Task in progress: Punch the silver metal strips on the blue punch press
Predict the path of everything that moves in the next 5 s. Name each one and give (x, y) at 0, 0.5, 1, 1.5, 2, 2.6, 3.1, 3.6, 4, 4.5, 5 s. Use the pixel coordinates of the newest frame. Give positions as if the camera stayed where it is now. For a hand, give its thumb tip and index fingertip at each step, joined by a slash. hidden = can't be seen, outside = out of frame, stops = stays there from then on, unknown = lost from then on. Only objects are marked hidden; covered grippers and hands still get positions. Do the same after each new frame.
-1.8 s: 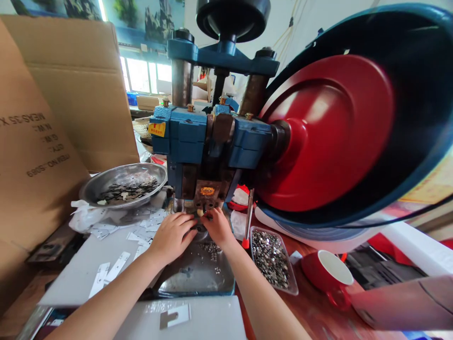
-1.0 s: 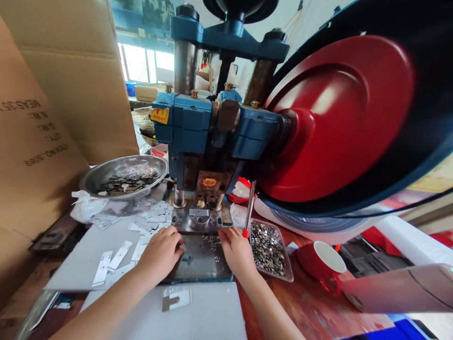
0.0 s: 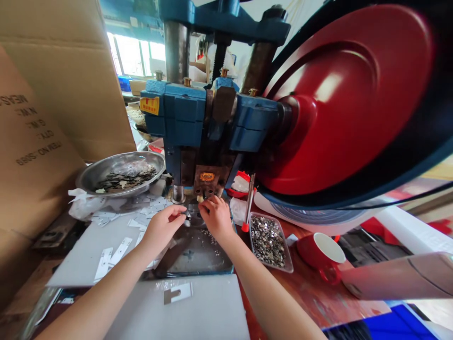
small black metal tab: (187, 216) (195, 206) stops
left hand: (185, 214)/(186, 209) (191, 204)/(191, 203) (193, 203)/(194, 203) (192, 204)/(196, 202) (191, 202)/(193, 199) (168, 247)/(172, 242) (168, 248)/(171, 243) (178, 222)/(181, 219) (192, 206)/(192, 204) (187, 198)/(185, 202) (193, 201)/(193, 205)
right hand: (203, 204)/(200, 206) (202, 210)/(199, 205) (206, 211)/(200, 205) (201, 214)/(199, 207) (210, 212)/(205, 207) (247, 224)/(238, 216) (248, 226)/(237, 220) (215, 214)/(209, 209) (206, 215)/(202, 208) stops

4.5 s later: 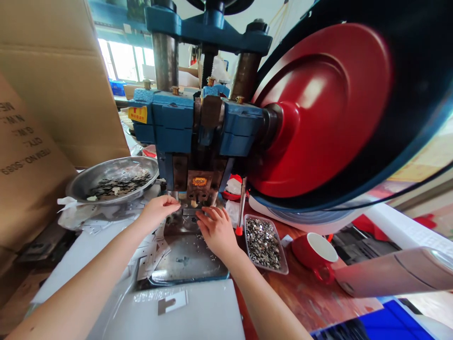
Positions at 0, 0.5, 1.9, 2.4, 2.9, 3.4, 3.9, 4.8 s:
silver metal strip: (190, 212) (190, 212) (190, 212) (199, 273) (199, 290) stops
silver metal strip: hidden hidden (161, 249) (162, 248) (163, 249) (162, 250) (169, 230) (196, 211)
small black metal tab: (188, 212) (192, 211) (188, 213) (195, 271) (189, 287) stops
left hand: (180, 204)/(178, 208) (187, 207)/(187, 211) (149, 244)/(152, 240) (160, 254)/(157, 253) (166, 252)/(163, 259) (160, 242)/(163, 245) (165, 236)/(166, 231) (189, 208)/(190, 199)
right hand: (200, 220)/(195, 213) (198, 220)/(194, 213) (210, 213)/(208, 212) (208, 265)/(209, 276) (219, 252)/(214, 256) (211, 228)/(206, 234) (199, 208)/(196, 211) (204, 210)/(203, 205)

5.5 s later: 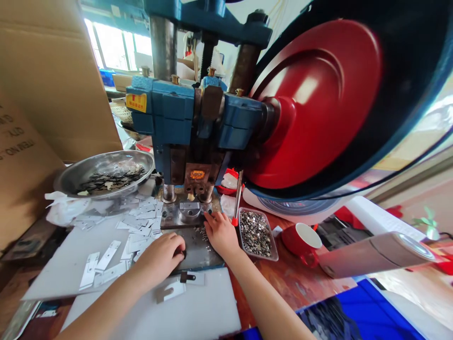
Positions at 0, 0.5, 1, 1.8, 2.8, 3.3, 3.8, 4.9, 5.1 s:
silver metal strip: (189, 205) (189, 205) (189, 205) (189, 205) (189, 205) (189, 205) (189, 205) (190, 204) (199, 202)
small black metal tab: (181, 253) (177, 242) (177, 220) (189, 203) (189, 203) (187, 206) (187, 206) (186, 204) (187, 226)
left hand: (180, 253)/(182, 254) (178, 242)/(183, 239) (175, 222)/(176, 219) (185, 201)/(186, 201) (183, 201)/(186, 199) (179, 215)/(182, 212) (177, 215)/(178, 209) (152, 234)/(162, 233) (157, 241)/(166, 237)
right hand: (207, 222)/(204, 214) (207, 224)/(204, 225) (203, 202)/(199, 205) (196, 208)/(191, 203) (194, 211)/(192, 204) (242, 222)/(226, 222) (239, 220)/(224, 219) (195, 205)/(197, 201) (205, 204)/(204, 208)

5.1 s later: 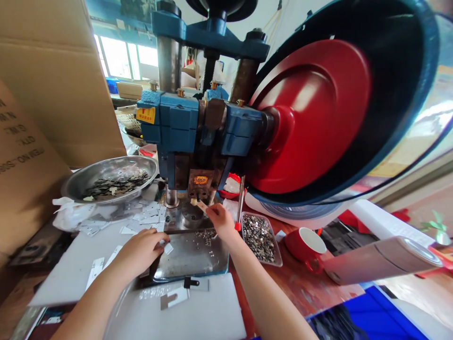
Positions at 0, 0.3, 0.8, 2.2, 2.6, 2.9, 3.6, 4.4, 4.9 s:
silver metal strip: (202, 207) (201, 280) stops
silver metal strip: (167, 247) (162, 249) (178, 233) (189, 224) (195, 212) (195, 218) (190, 259) (191, 207) (192, 210)
small black metal tab: (191, 232) (194, 281) stops
left hand: (161, 246)/(169, 242) (166, 248)/(166, 249) (175, 231)/(176, 236) (182, 221)/(184, 214) (188, 207)/(190, 207) (189, 213)/(188, 216) (181, 249)/(179, 255) (185, 208)/(186, 204) (159, 232)/(158, 238)
right hand: (209, 209)/(207, 213) (212, 269)/(208, 278) (213, 250)/(210, 254) (198, 220)/(194, 218) (201, 208)/(197, 208) (204, 213)/(198, 214) (200, 258)/(191, 254) (197, 207)/(195, 202) (215, 212)/(212, 211)

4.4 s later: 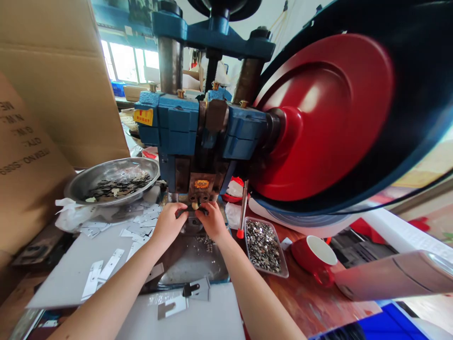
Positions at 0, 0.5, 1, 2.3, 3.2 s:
silver metal strip: hidden (155, 272) hidden (162, 264) (160, 264)
left hand: (185, 211)/(187, 207) (157, 236)/(157, 243) (153, 270)/(152, 273) (153, 257)/(157, 253) (142, 251)/(146, 248)
right hand: (198, 211)/(196, 206) (216, 216)/(213, 216) (217, 228)/(211, 224) (194, 217)/(192, 215) (200, 253)/(198, 258)

